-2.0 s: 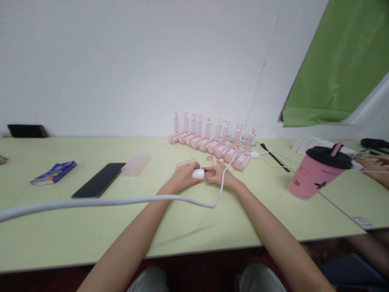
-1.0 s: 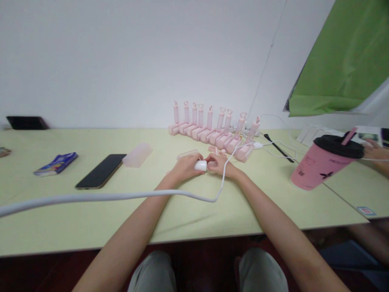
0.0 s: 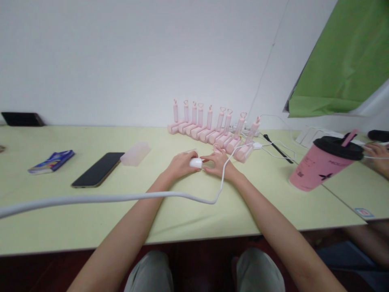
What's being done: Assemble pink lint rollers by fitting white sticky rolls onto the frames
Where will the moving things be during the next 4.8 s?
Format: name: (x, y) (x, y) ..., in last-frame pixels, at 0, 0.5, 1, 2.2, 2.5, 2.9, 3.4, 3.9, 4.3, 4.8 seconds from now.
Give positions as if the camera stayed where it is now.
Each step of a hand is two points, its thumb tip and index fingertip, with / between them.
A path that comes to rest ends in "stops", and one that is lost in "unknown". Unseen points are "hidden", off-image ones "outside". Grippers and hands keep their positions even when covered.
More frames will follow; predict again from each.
white sticky roll: (194, 163) (193, 162) (189, 166) (189, 165) (193, 163) (189, 165) (189, 165) (189, 165) (198, 163) (199, 155)
round pink end cap: (203, 163) (201, 161) (200, 162) (202, 161) (206, 166) (207, 165) (207, 165) (207, 165) (208, 163) (203, 151)
left hand: (199, 170)/(198, 159) (200, 168)/(199, 159) (199, 167)/(199, 162) (198, 166)/(197, 160) (198, 170)/(195, 160) (187, 149)/(185, 144) (175, 148)/(175, 148) (186, 151)/(186, 146) (203, 169)/(205, 157) (207, 159)/(203, 144)
right hand: (205, 168)/(201, 159) (205, 166)/(200, 156) (205, 167)/(199, 159) (206, 167)/(200, 158) (207, 169)/(206, 163) (214, 155)/(214, 154) (214, 154)/(215, 152) (208, 162)/(207, 152) (208, 165)/(210, 160) (206, 154)/(204, 147)

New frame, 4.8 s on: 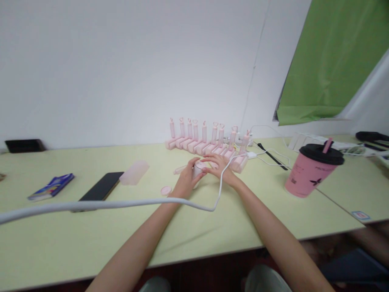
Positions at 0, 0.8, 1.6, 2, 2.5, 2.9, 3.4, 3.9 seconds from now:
white sticky roll: (197, 170) (178, 165) (196, 170) (207, 163) (205, 168) stops
round pink end cap: (166, 191) (166, 191) (166, 191) (166, 191) (179, 179) (199, 167) (200, 164) (203, 163)
left hand: (205, 174)/(200, 159) (172, 156)/(177, 159) (195, 168)/(195, 163) (181, 193)/(182, 177) (183, 184)/(181, 179) (202, 170)/(197, 162) (201, 168)/(201, 159) (200, 169)/(201, 159)
right hand: (203, 169)/(202, 162) (193, 181)/(189, 163) (196, 177)/(194, 163) (201, 176)/(201, 162) (200, 179)/(198, 164) stops

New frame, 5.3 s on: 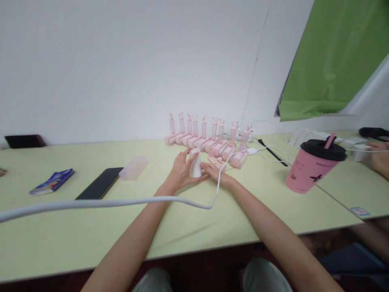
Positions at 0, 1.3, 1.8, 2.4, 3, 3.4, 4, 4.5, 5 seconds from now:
white sticky roll: (195, 165) (161, 165) (161, 165) (161, 165) (157, 166) (171, 162) (179, 166) (174, 149) (151, 148)
pink lint roller frame: hidden (197, 170) (191, 164) (162, 147) (153, 150) (154, 158) (157, 172) (145, 173) (145, 173)
round pink end cap: (195, 152) (163, 172) (163, 172) (163, 172) hidden hidden hidden hidden hidden
left hand: (202, 176)/(197, 152) (194, 167)/(191, 155) (190, 166)/(187, 159) (161, 148)/(163, 151) (152, 152)/(149, 152) (155, 158)/(138, 156) (152, 162)/(145, 159) (181, 158)/(176, 147) (141, 150)/(152, 149)
right hand: (198, 165)/(195, 169) (202, 175)/(198, 162) (212, 158)/(209, 154) (195, 168)/(194, 165) (163, 187)/(159, 175) (166, 181)/(160, 171) (183, 176)/(177, 169) (183, 167)/(178, 152) (175, 161)/(174, 152)

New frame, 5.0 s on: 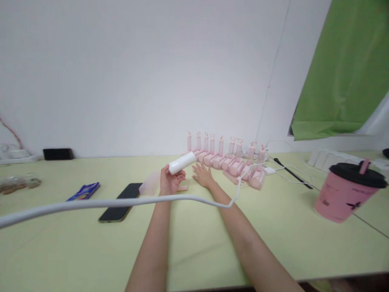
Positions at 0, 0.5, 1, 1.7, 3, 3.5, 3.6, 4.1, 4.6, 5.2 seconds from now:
white sticky roll: (182, 163) (195, 167) (216, 174) (219, 175) (212, 177) (221, 173) (221, 172) (221, 174) (220, 181) (224, 182)
pink lint roller frame: (179, 188) (179, 188) (179, 188) (179, 188) (179, 188) (178, 187) (181, 186) (211, 194) (217, 190) (221, 192)
round pink end cap: (202, 174) (203, 177) (226, 173) (227, 175) hidden hidden hidden hidden hidden hidden
left hand: (169, 164)/(178, 163) (183, 167)/(191, 170) (201, 173)/(209, 176) (202, 174)/(210, 176) (187, 164)/(198, 165) (173, 181)/(165, 183) (176, 185)/(172, 181) (205, 188)/(204, 182) (210, 189)/(206, 180) (214, 189)/(208, 179)
right hand: (195, 175)/(194, 167) (204, 176)/(204, 179) (231, 168)/(224, 169) (229, 168)/(219, 169) (213, 184)/(213, 175) (220, 178)/(220, 169) (220, 178)/(218, 169) (220, 178)/(220, 170) (220, 184)/(218, 176) (223, 184)/(221, 177)

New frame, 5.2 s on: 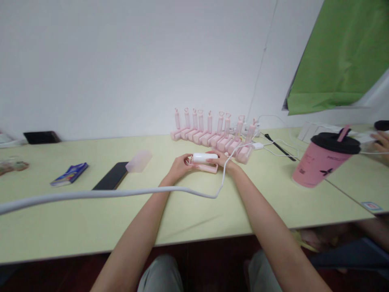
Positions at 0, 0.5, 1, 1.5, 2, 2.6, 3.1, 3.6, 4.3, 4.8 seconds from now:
white sticky roll: (205, 158) (205, 161) (207, 161) (201, 158) (201, 157) (192, 153) (204, 157) (198, 160) (189, 164) (190, 166)
pink lint roller frame: (204, 168) (206, 169) (208, 170) (202, 167) (204, 166) (200, 157) (210, 167) (205, 165) (198, 164) (195, 169)
left hand: (198, 166)/(194, 157) (199, 169)/(194, 162) (202, 171)/(196, 161) (201, 170)/(198, 158) (205, 168)/(193, 140) (204, 160)/(193, 145) (216, 169)/(207, 151) (205, 156)/(201, 149) (194, 152)/(194, 152) (189, 153)/(195, 157)
right hand: (207, 161)/(206, 154) (208, 164)/(206, 156) (211, 164)/(211, 151) (204, 159)/(209, 145) (205, 150)/(203, 146) (201, 151)/(198, 147) (211, 148)/(207, 148) (208, 146)/(202, 144) (198, 155)/(195, 145) (191, 179)/(183, 160)

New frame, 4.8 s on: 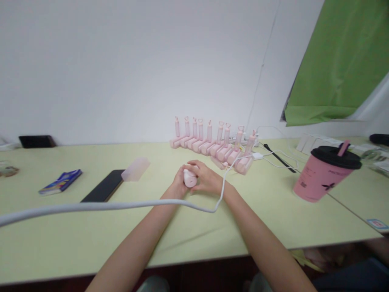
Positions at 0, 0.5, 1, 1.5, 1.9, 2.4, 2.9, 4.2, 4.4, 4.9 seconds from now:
white sticky roll: (189, 177) (194, 169) (200, 164) (200, 173) (202, 173) (206, 172) (208, 171) (202, 166) (198, 165) (179, 166)
pink lint roller frame: (194, 180) (202, 168) (202, 175) (208, 180) (209, 179) (213, 180) (215, 180) (208, 165) (206, 167) (187, 164)
left hand: (189, 162)/(195, 166) (183, 156)/(187, 157) (205, 169)/(199, 152) (210, 174)/(201, 161) (213, 182)/(202, 163) (216, 182)/(206, 163) (218, 179)/(208, 163) (210, 174)/(191, 149) (208, 169)/(193, 151) (188, 160)/(184, 159)
right hand: (190, 190)/(183, 170) (195, 176)/(193, 162) (204, 167)/(202, 155) (207, 162)/(207, 160) (206, 161)/(206, 161) (211, 159)/(207, 160) (213, 158)/(208, 160) (210, 154)/(201, 152) (214, 153)/(208, 150) (215, 170)/(213, 164)

